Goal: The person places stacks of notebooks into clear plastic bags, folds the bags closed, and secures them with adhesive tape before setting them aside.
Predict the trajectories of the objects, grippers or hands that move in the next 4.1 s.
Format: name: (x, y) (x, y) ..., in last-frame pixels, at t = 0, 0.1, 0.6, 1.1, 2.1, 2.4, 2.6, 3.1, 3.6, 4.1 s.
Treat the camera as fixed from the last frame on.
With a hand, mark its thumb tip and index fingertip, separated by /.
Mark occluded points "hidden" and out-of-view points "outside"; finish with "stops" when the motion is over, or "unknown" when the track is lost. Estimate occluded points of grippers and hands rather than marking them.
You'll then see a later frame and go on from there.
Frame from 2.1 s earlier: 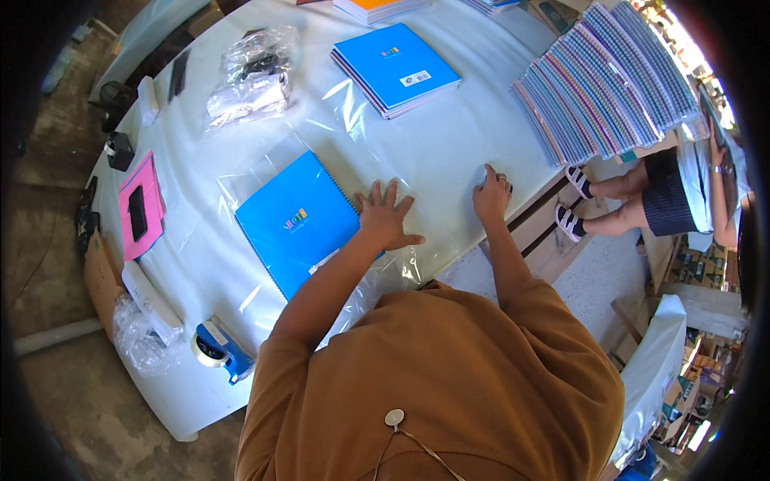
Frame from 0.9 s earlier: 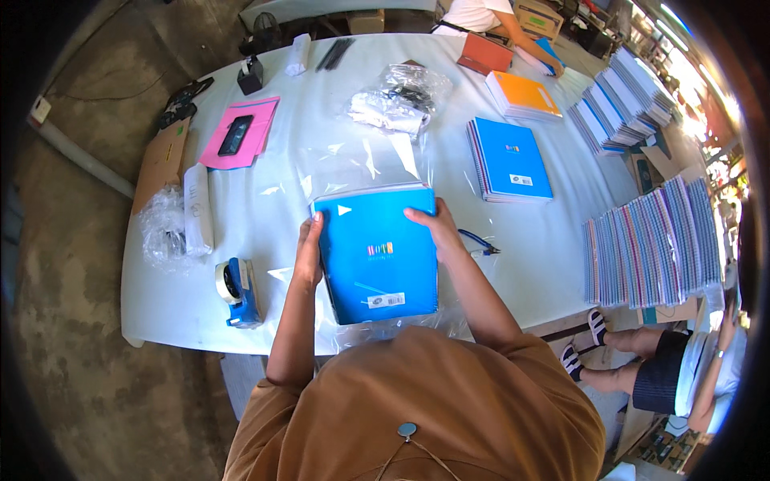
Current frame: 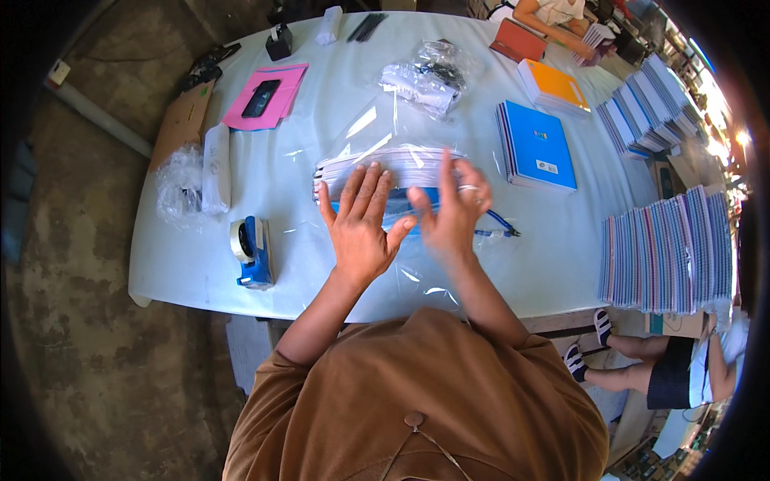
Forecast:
left hand: (415, 216)/(384, 173) (425, 221)/(386, 164) (370, 105)/(354, 95) (405, 186)/(408, 176) (340, 163)/(322, 147) (342, 182)/(330, 168) (393, 189)/(377, 161) (354, 104)/(313, 64) (388, 115)/(386, 114) (381, 218)/(382, 224)
right hand: (416, 187)/(449, 152) (391, 207)/(409, 165) (381, 212)/(379, 177) (408, 203)/(402, 196) (421, 159)/(458, 129) (434, 144)/(456, 129) (441, 148)/(463, 132) (394, 195)/(385, 166) (399, 191)/(382, 168) (406, 186)/(403, 186)

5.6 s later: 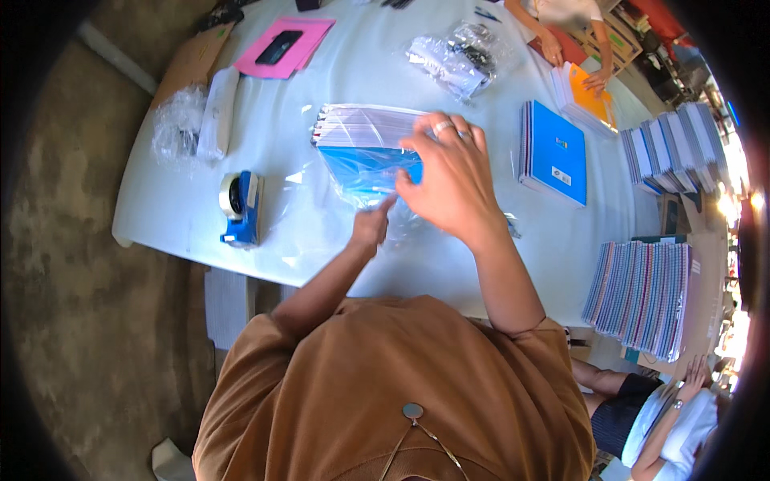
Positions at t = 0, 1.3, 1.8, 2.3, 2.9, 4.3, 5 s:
blue and purple spiral notebook stack: (379, 150) (403, 151) (403, 151) (403, 151) (407, 147) (410, 143) (397, 139)
clear plastic bag: (379, 162) (406, 148) (406, 148) (406, 148) (411, 139) (414, 133) (398, 141)
left hand: (392, 193)/(385, 224) (166, 0)/(178, 8) (320, 68)/(323, 63) (297, 52)/(310, 39) (338, 135)/(332, 110) (417, 74)/(415, 69) (401, 185)/(399, 192)
right hand: (410, 168)/(406, 125) (414, 271)/(434, 228) (342, 243)/(337, 225) (337, 233)/(333, 199) (375, 147)/(380, 112) (393, 157)/(407, 125) (424, 154)/(426, 157)

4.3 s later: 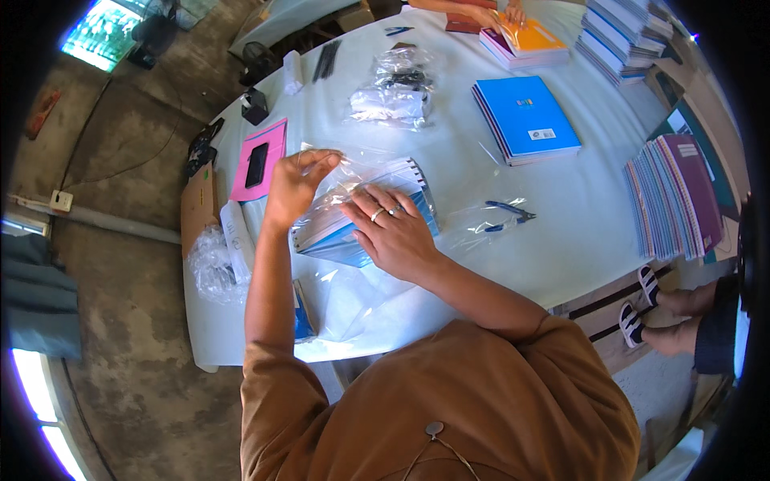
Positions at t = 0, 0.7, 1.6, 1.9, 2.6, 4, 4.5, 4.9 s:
blue and purple spiral notebook stack: (361, 216) (353, 217) (358, 216) (352, 219) (414, 269) (679, 198) stops
clear plastic bag: (359, 207) (352, 219) (359, 218) (353, 221) (413, 269) (679, 198) stops
blue spiral notebook stack: (525, 118) (525, 118) (525, 118) (525, 118) (525, 118) (520, 120) (539, 134) (507, 111)
left hand: (331, 158)/(332, 151) (376, 251)/(375, 260) (267, 356)/(273, 361) (373, 227)/(391, 250) (357, 265)/(378, 262) (496, 115)/(473, 124) (528, 125)/(512, 135) (464, 169)/(433, 126)
right hand: (356, 234)/(349, 205) (381, 215)/(381, 218) (385, 197)/(389, 205) (379, 204)/(375, 209) (436, 295)/(404, 286) (596, 139)/(597, 133) (571, 159)/(569, 160) (552, 143)/(537, 114)

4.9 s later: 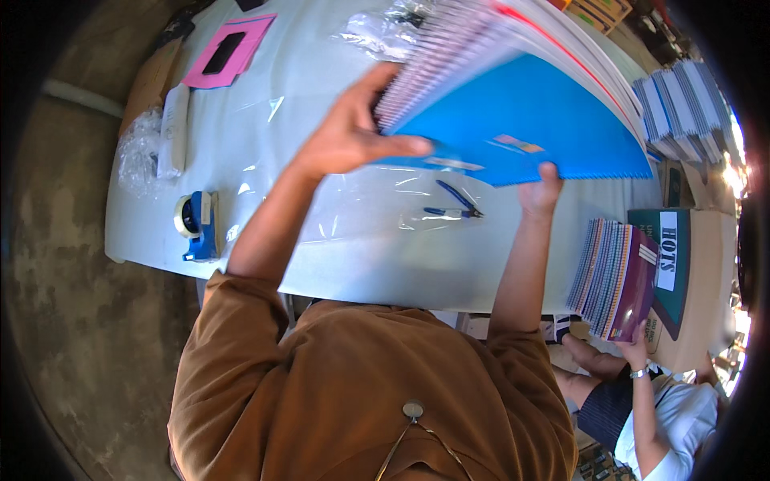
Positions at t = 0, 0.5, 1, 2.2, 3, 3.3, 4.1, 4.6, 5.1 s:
blue spiral notebook stack: (511, 108) (337, 148) (342, 158) (340, 163) (335, 188) (333, 186) (330, 187) stops
clear plastic wrapping sheet: (343, 198) (343, 198) (343, 198) (342, 190) (342, 201) (346, 192) (328, 196) (328, 207) (328, 207)
blue-handled pliers: (458, 204) (458, 204) (458, 204) (458, 204) (458, 204) (457, 207) (506, 215) (500, 218) (464, 231)
left hand: (431, 149)/(420, 84) (301, 191)/(284, 156) (298, 147)/(303, 162) (300, 156)/(298, 160) (296, 180)/(294, 187) (296, 172)/(289, 183) (248, 184)/(241, 182) (301, 260)/(282, 210) (250, 223)/(269, 198)
right hand: (541, 165)/(541, 128) (361, 169)/(380, 139) (364, 143)/(374, 150) (377, 245)/(406, 210) (374, 295)/(402, 233) (438, 217)/(448, 202) (436, 192)/(462, 187) (488, 238)/(491, 199) (359, 258)/(382, 233)

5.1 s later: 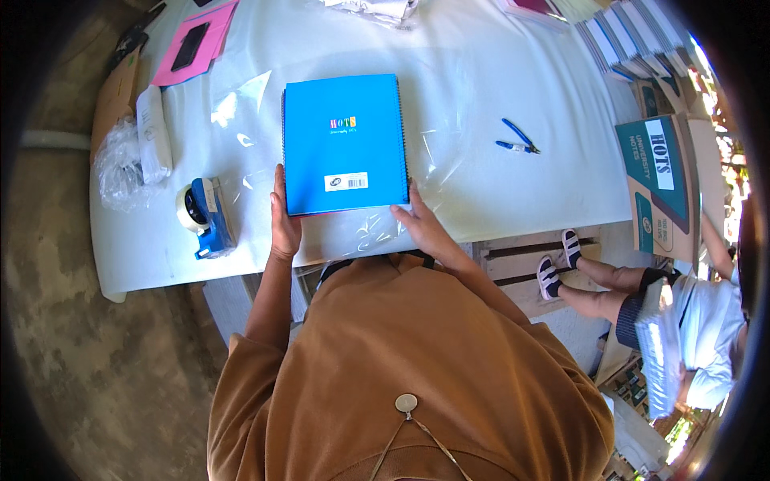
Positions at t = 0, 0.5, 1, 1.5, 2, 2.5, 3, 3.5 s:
clear plastic wrapping sheet: (346, 156) (352, 154) (352, 151) (352, 147) (354, 154) (352, 157) (351, 155) (361, 151)
left hand: (269, 192)/(280, 166) (301, 193)/(286, 172) (266, 168)/(239, 156) (240, 172)/(239, 186) (253, 210)/(251, 202) (239, 192)/(242, 202) (239, 181)/(240, 191) (267, 183)/(269, 199)
right hand: (394, 203)/(407, 177) (443, 183)/(474, 164) (467, 144)/(478, 141) (480, 125)/(481, 120) (475, 131)/(491, 127) (459, 175)/(441, 164) (476, 185)/(476, 176) (463, 132)/(489, 126)

